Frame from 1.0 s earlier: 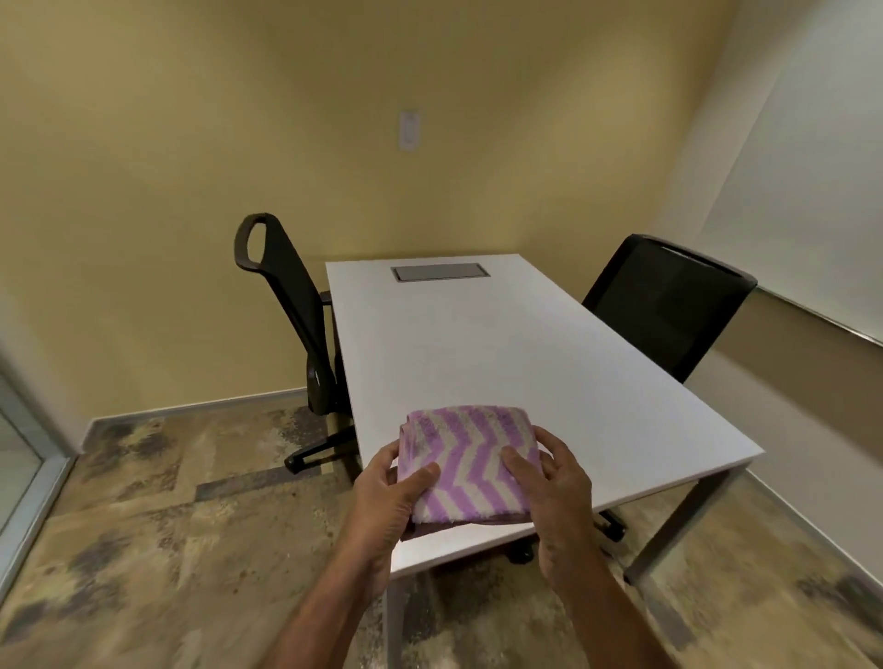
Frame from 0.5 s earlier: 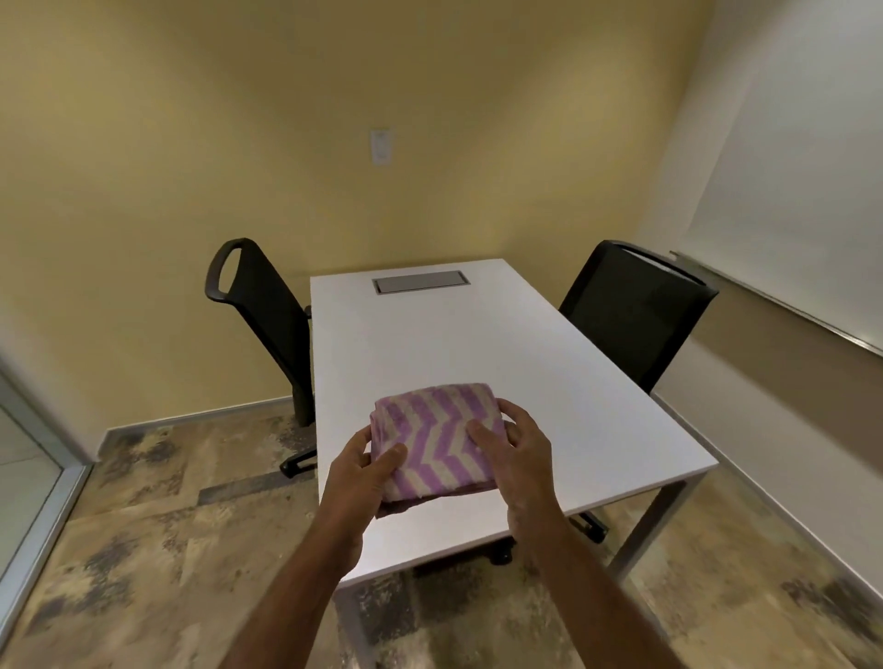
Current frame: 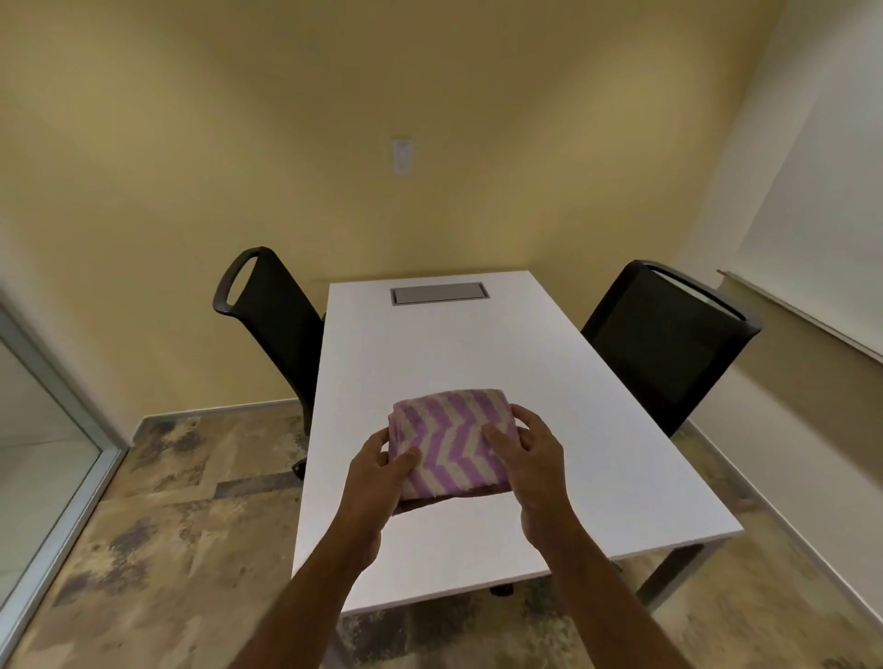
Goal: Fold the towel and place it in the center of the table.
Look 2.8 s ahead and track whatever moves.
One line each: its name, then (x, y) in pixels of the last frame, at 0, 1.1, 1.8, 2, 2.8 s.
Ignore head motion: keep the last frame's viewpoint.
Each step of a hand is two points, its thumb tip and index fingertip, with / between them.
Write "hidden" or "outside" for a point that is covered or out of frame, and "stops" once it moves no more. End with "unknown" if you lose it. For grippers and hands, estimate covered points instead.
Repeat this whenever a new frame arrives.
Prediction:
folded pink and white zigzag towel: (453, 446) (475, 328) (457, 305) (454, 306) (455, 325)
left hand: (417, 441)/(405, 424) (455, 336)/(449, 324) (441, 312)/(431, 300) (439, 311)/(431, 302) (445, 330)/(434, 320)
right hand: (491, 421)/(504, 402) (494, 325)/(502, 308) (474, 312)/(475, 296) (471, 314)/(468, 305) (469, 325)/(467, 323)

